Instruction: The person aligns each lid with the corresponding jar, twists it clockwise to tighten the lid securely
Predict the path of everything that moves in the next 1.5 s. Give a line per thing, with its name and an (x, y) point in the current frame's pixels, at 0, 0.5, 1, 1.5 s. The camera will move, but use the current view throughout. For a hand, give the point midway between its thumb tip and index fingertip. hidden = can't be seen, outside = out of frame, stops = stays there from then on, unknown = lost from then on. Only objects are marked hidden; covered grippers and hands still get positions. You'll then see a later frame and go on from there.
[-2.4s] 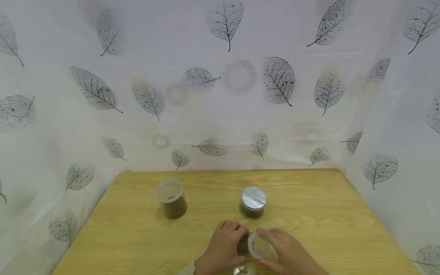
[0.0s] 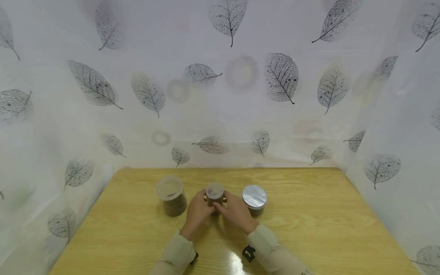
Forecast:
small clear jar with dark contents: (214, 200) (212, 192) (211, 186) (211, 183)
small translucent plastic lid: (214, 190) (211, 182) (211, 176) (211, 173)
left hand: (213, 200) (209, 192) (210, 185) (210, 182)
right hand: (215, 199) (212, 191) (213, 185) (214, 182)

